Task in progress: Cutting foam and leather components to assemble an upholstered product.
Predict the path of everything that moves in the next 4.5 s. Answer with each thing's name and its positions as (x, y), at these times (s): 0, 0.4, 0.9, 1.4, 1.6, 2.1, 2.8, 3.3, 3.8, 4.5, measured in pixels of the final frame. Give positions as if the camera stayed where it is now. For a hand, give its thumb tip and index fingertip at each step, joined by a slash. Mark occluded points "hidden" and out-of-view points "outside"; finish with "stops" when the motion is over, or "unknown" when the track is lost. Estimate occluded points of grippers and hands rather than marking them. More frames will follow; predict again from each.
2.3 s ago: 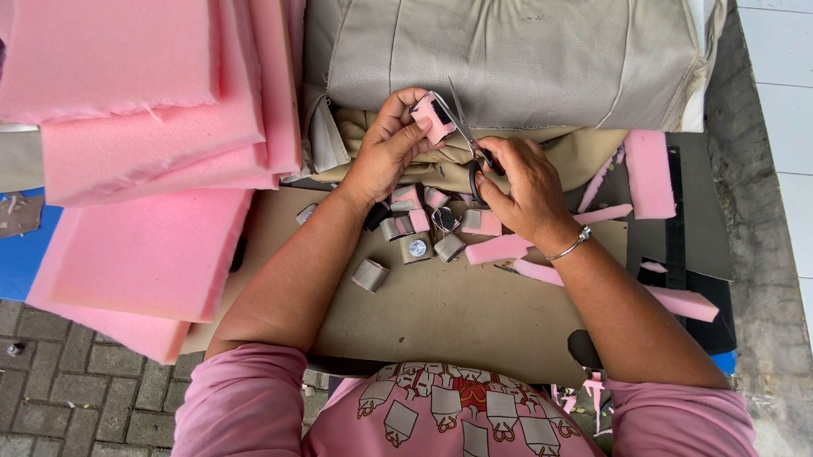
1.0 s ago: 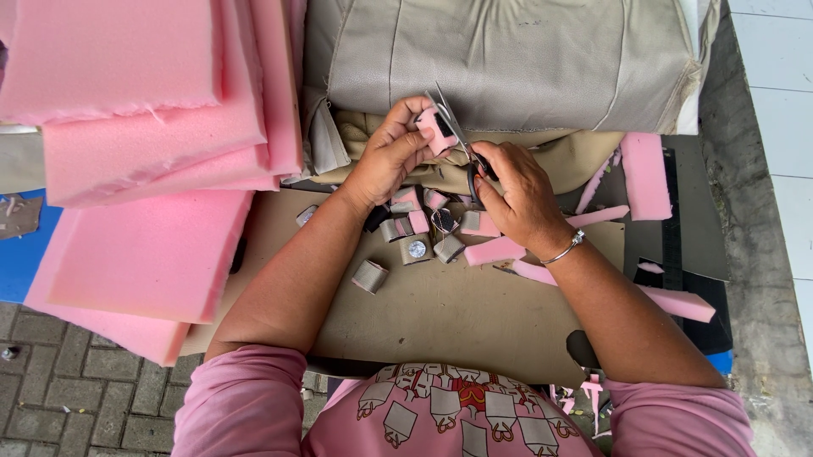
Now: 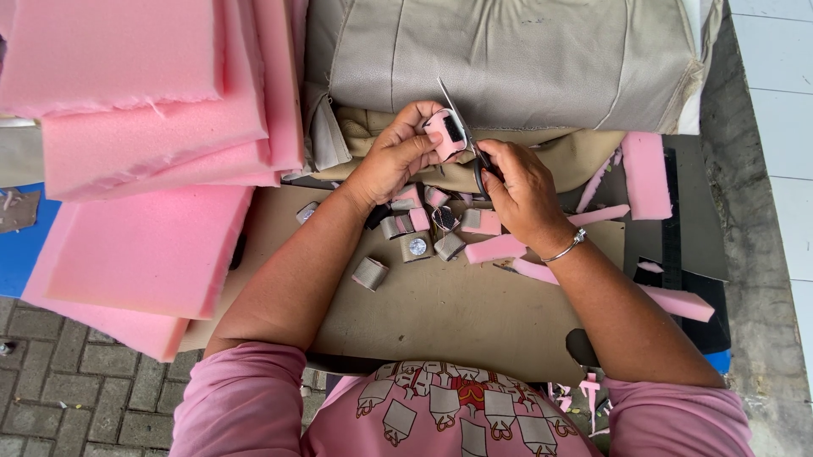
left hand: (441, 134)/(446, 112) (432, 120)/(434, 99) (430, 123)/(432, 101) (432, 123)/(432, 105) (435, 126)/(434, 106) (432, 125)/(432, 104) (437, 130)/(438, 110) (440, 128)/(438, 114) (443, 134)/(443, 119) (447, 138)/(445, 120)
right hand: (484, 169)/(478, 142) (481, 168)/(476, 134) (482, 183)/(470, 133) (469, 189)/(465, 145) (484, 201)/(467, 151) (469, 182)/(483, 145) (479, 176)/(480, 137) (482, 173)/(480, 138) (481, 171)/(479, 139) (476, 178)/(481, 141)

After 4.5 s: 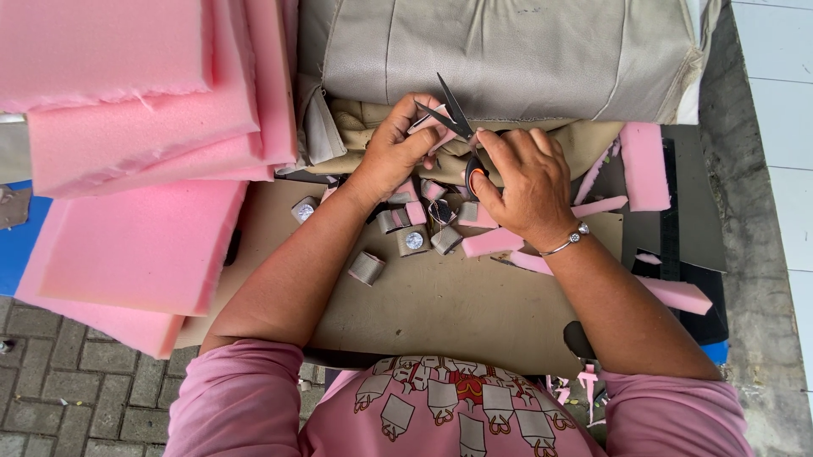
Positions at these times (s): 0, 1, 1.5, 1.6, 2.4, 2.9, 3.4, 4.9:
scissors with black and orange handles: (467, 135) (472, 131) (481, 126) (483, 122) (496, 112) (497, 113) (500, 113) (522, 105)
pink foam loop with black leather patch: (433, 128) (433, 118) (432, 110) (432, 111) (458, 154) (466, 225) stops
grey leather loop with dark lining: (440, 212) (440, 212) (440, 212) (440, 212) (440, 212) (439, 207) (446, 118) (518, 245)
pink foam and grey leather loop: (475, 215) (475, 215) (475, 215) (475, 215) (475, 215) (475, 215) (475, 215) (491, 177)
left hand: (444, 131)/(442, 112) (440, 130)/(428, 103) (432, 120)/(418, 87) (432, 119)/(423, 87) (457, 180)/(466, 143) (443, 227)/(450, 216) (433, 116)/(443, 110) (479, 193)/(481, 179)
right hand: (474, 172)/(479, 133) (477, 171)/(479, 129) (484, 162)/(487, 126) (489, 159)/(491, 124) (493, 147)/(504, 115) (490, 147)/(505, 114) (489, 149)/(508, 114) (507, 138)/(523, 108)

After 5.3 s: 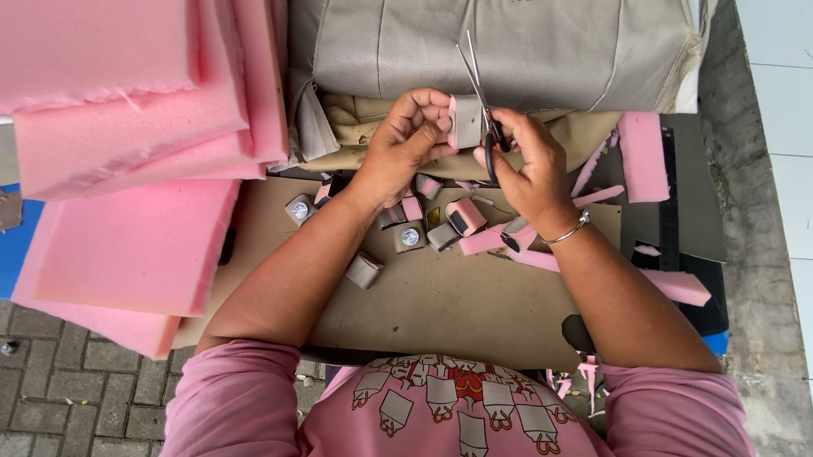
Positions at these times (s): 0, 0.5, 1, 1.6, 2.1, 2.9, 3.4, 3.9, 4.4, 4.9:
scissors with black and orange handles: (485, 112) (479, 113) (465, 125) (476, 117) (489, 105) (476, 118) (460, 126) (462, 125) (472, 121) (474, 114)
pink foam and grey leather loop: (465, 122) (438, 103) (434, 101) (433, 103) (469, 160) (490, 209) stops
grey leather loop with rhinestone: (300, 209) (300, 209) (300, 209) (300, 209) (300, 209) (404, 100) (418, 102) (426, 113) (428, 103) (464, 156)
left hand: (447, 120)/(447, 101) (432, 112)/(425, 76) (431, 114)/(434, 75) (415, 103)/(432, 79) (449, 163)/(453, 105) (407, 110)/(394, 91) (413, 105)/(406, 101) (428, 121)/(415, 111) (429, 120)/(411, 103) (440, 169)/(450, 131)
right hand: (476, 149)/(493, 114) (475, 153)/(486, 117) (470, 163)/(471, 126) (472, 155)/(481, 115) (478, 146)/(496, 107) (475, 153)/(485, 117) (475, 163)/(468, 126) (475, 158)/(472, 122) (469, 158)/(478, 122) (469, 154)/(482, 118)

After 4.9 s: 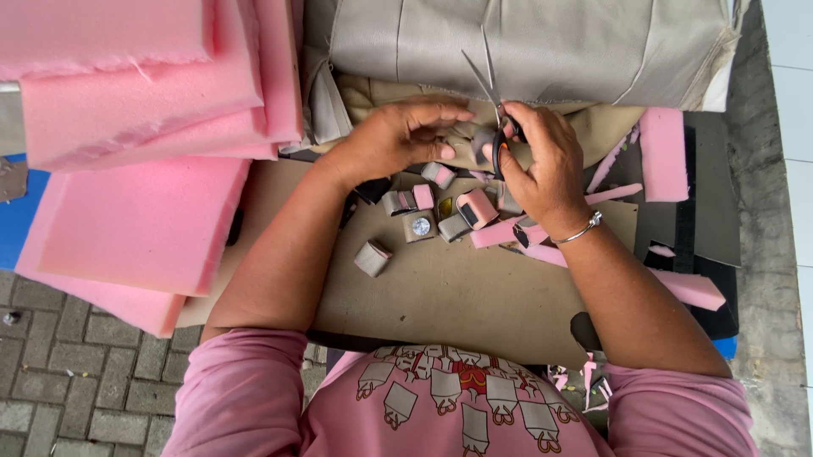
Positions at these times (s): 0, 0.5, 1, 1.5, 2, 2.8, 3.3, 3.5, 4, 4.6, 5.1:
scissors with black and orange handles: (495, 102) (493, 107) (492, 109) (480, 115) stops
black leather loop with pink foam lining: (372, 189) (381, 178) (432, 114) (438, 74) (435, 90) (433, 93) (443, 100) stops
left hand: (457, 158)/(470, 119) (373, 198)/(400, 162) (433, 115)/(431, 86) (416, 69)/(425, 70) (438, 90)/(439, 85) (436, 90)/(433, 64) (440, 98)/(429, 89) (444, 104)/(437, 77) (435, 94)/(436, 73) (438, 100)/(455, 85) (441, 100)/(442, 73)
right hand: (488, 144)/(504, 106) (481, 145)/(498, 111) (491, 147)/(498, 113) (485, 156)/(487, 118) stops

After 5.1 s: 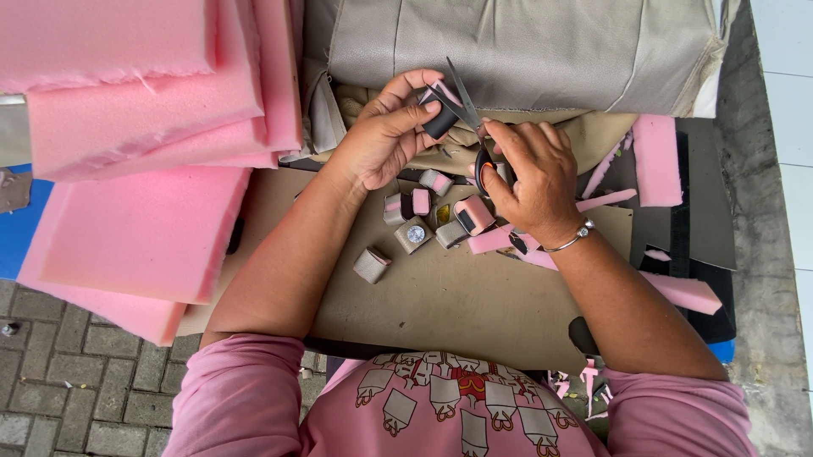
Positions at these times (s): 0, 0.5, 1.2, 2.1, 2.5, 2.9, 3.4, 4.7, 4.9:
scissors with black and orange handles: (476, 124) (479, 123) (476, 124) (473, 126) (472, 128) (471, 140) (468, 146) (475, 132) (481, 126)
black leather loop with pink foam lining: (441, 110) (441, 113) (440, 115) (437, 123) (435, 130) (436, 138) (435, 141) (436, 111) (440, 112)
left hand: (438, 106)/(438, 80) (438, 109)/(439, 84) (439, 111)/(439, 87) (444, 120)/(447, 94) (441, 128)/(447, 106) (441, 141)/(446, 109) (441, 150)/(445, 117) (439, 133)/(438, 98) (444, 136)/(444, 100)
right hand: (485, 161)/(484, 124) (491, 153)/(489, 122) (490, 153)/(487, 127) (485, 161)/(482, 121) (489, 156)/(482, 120) (494, 168)/(482, 137) (491, 174)/(478, 146) (489, 164)/(484, 131) (493, 161)/(490, 124)

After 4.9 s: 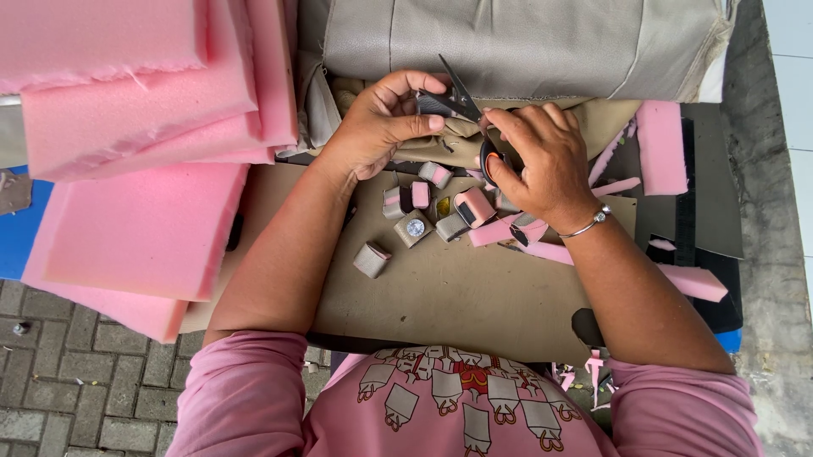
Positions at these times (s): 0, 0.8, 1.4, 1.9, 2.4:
scissors with black and orange handles: (478, 117) (468, 123) (466, 125) (467, 130) (466, 132)
black leather loop with pink foam lining: (436, 104) (435, 97) (446, 106) (452, 121) (453, 124)
left hand: (441, 128)/(440, 91) (442, 124)/(439, 66) (447, 126)/(447, 79) (453, 138)/(442, 122) (455, 140)/(455, 121)
right hand: (491, 153)/(487, 115) (487, 156)/(479, 116) (488, 155)/(477, 120) (484, 157)/(478, 125) (482, 166)/(473, 130)

